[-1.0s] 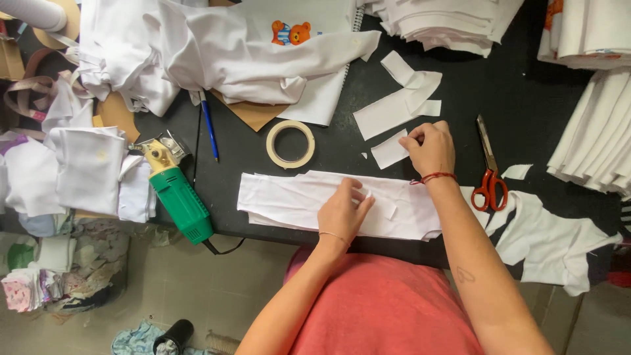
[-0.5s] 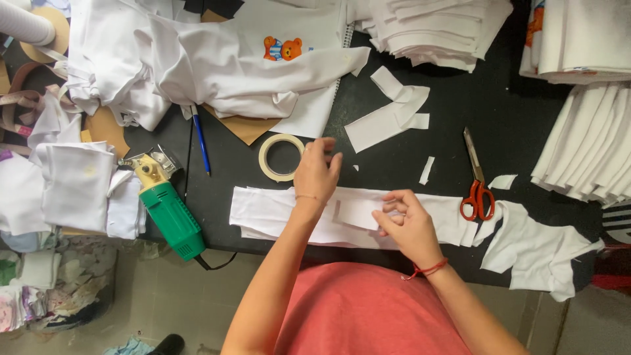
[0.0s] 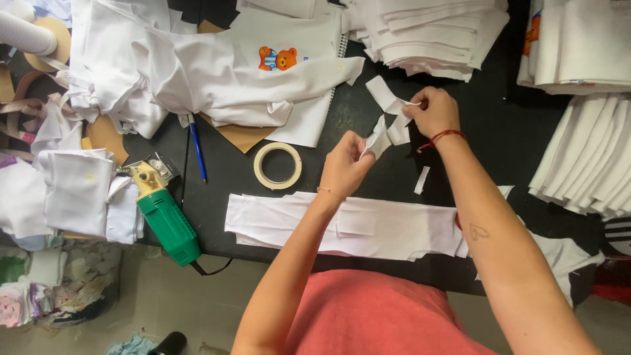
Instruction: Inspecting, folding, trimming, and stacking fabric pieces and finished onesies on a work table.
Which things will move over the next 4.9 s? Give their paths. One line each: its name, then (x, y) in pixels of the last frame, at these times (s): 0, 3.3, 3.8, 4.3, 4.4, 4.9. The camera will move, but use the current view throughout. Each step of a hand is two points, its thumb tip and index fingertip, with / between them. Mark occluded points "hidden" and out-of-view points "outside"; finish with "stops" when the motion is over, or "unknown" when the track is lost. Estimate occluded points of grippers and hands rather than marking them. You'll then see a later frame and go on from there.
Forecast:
folded white fabric piece: hidden outside outside outside outside (38, 211)
left hand: (372, 156)/(363, 154) outside (24, 237)/(18, 235) (13, 232)/(18, 231) outside (62, 239)/(73, 236)

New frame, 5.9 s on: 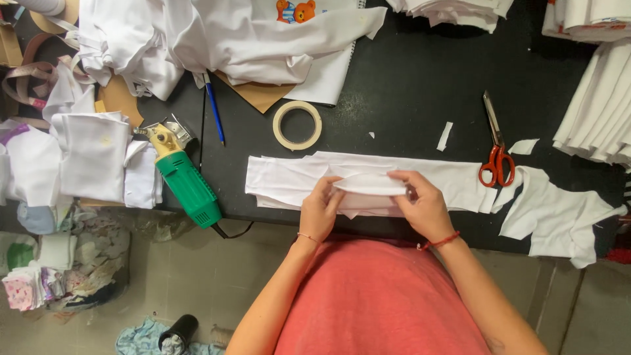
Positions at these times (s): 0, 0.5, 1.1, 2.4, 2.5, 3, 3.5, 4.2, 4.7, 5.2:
bundle of long white onesie panels: (345, 182) (345, 182) (360, 188) (373, 189) (374, 190) (383, 202) (365, 192) (381, 187) (457, 141) outside
folded white fabric piece: (370, 186) (384, 187) (371, 194) (371, 194) (371, 194) (371, 195) (372, 195) hidden hidden hidden
left hand: (340, 196)/(341, 183) (374, 201)/(388, 178) (286, 179)/(274, 164) (287, 178)/(302, 154) (297, 173)/(317, 154) (320, 178)/(327, 172) (280, 192)/(260, 186) (363, 203)/(367, 188) (340, 174)/(339, 157) (356, 201)/(360, 185)
right hand: (394, 197)/(390, 176) (413, 186)/(410, 165) (452, 200)/(459, 194) (473, 219)/(477, 221) (475, 222)/(475, 226) (490, 243)/(473, 235) (448, 189)/(444, 174) (401, 185)/(411, 184) (485, 148)/(478, 134) outside

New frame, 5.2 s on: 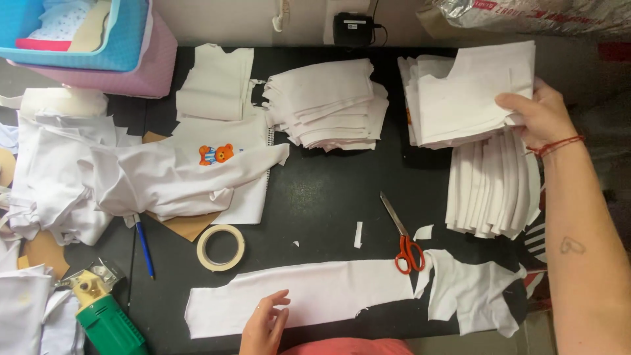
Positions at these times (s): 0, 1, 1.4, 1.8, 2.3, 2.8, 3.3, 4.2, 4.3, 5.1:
roll of masking tape: (220, 248) (220, 248) (220, 248) (220, 248) (220, 248) (220, 248) (220, 248) (220, 248) (219, 245) outside
blue pen with white cap: (144, 247) (144, 247) (144, 247) (144, 247) (144, 247) (144, 247) (144, 247) (334, 243) (360, 234) outside
bundle of long white onesie panels: (475, 93) (333, 259) (296, 283) (280, 295) (294, 298) (264, 299) (260, 305) (248, 299) stops
left hand: (284, 311)/(287, 294) (351, 304)/(312, 243) (301, 306)/(292, 272) (233, 293)/(238, 293) (281, 301)/(277, 281) (219, 288)/(211, 277) (219, 294)/(206, 277) (255, 259)/(243, 262) (247, 250)/(229, 254) outside
right hand: (497, 102)/(506, 85) (356, 253)/(349, 247) (328, 286)/(320, 269) (338, 301)/(350, 273) (319, 297)/(327, 290) (322, 275)/(318, 267) (304, 271)/(302, 263) (306, 257)/(306, 267) (330, 246)/(334, 252) outside

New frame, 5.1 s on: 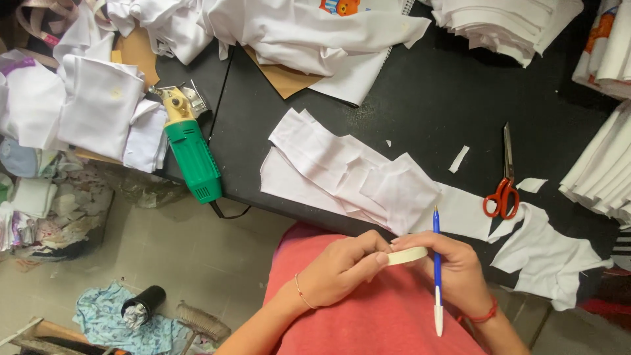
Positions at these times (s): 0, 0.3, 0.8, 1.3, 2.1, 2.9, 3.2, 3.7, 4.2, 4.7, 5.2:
roll of masking tape: (402, 256) (407, 267) (402, 271) (415, 260) (418, 259) (419, 256) (405, 248) (398, 247) (367, 244) (230, 129) (231, 130)
blue pen with white cap: (437, 270) (447, 284) (483, 276) (503, 250) (504, 245) (520, 251) (464, 280) (456, 281) (436, 281) (404, 194) (477, 159)
left hand: (383, 256)/(383, 266) (378, 266)/(377, 292) (395, 286)/(383, 293) (408, 271)/(421, 274) (411, 268)/(426, 271) (412, 265)/(423, 269) (403, 258)/(405, 272) (408, 258)/(401, 263) (394, 244)/(383, 247) (251, 147)/(250, 118) (314, 158)/(299, 158)
right hand: (407, 253)/(398, 249) (417, 264)/(413, 263) (464, 259)/(447, 223) (431, 238)/(443, 258) (435, 231)/(446, 254) (460, 234)/(463, 248) (428, 252)/(424, 236) (421, 251)/(420, 246) (411, 248)/(408, 250) (405, 190)/(411, 187) (468, 175)/(487, 172)

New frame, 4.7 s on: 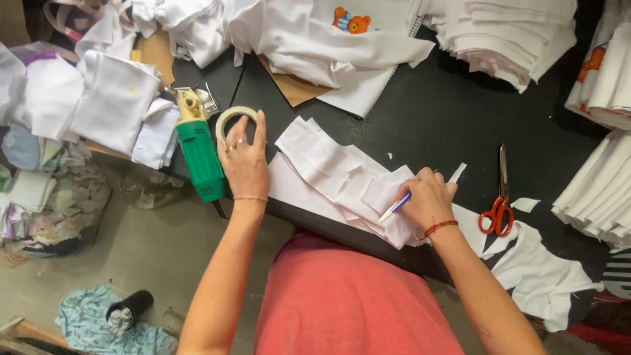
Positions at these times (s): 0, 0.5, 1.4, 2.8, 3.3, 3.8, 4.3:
blue pen with white cap: (402, 201) (473, 172) (481, 169) stops
bundle of long white onesie panels: (350, 182) (355, 183) (567, 147) outside hidden hidden hidden
white fabric sheet with bear and lettering prints: (315, 44) (315, 44) (315, 44) (315, 44) (315, 44) outside outside
stack of folded printed onesies: (603, 69) (603, 69) (603, 69) outside (628, 29) stops
left hand: (258, 146)/(261, 117) (317, 162)/(302, 161) (347, 184)/(353, 175) (340, 176)/(353, 171) (308, 120)/(314, 113) (266, 17)/(253, 4) outside
right hand: (404, 198)/(409, 195) (464, 187)/(483, 185) (599, 155)/(611, 137) outside (530, 93)/(557, 66) (413, 52)/(434, 38) (405, 55)/(416, 55)

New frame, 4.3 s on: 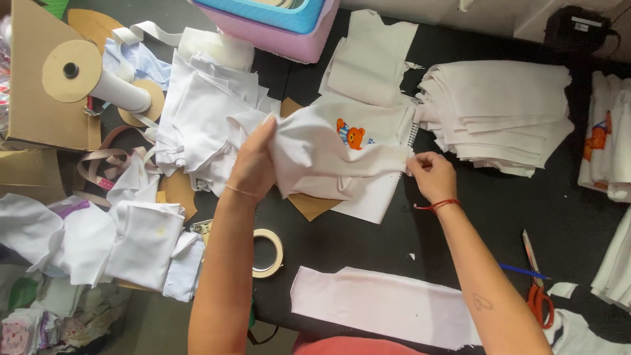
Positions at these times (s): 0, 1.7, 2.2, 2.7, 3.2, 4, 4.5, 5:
white fabric sheet with bear and lettering prints: (320, 160) (469, 85) (355, 36) (353, 162) (398, 177) (383, 169) stops
left hand: (278, 119)/(285, 116) (292, 153)/(288, 151) (284, 152)/(288, 155) (353, 178)/(358, 175) (273, 210)/(283, 196) (358, 203)/(351, 176) (319, 185)/(300, 168) (321, 186)/(302, 166)

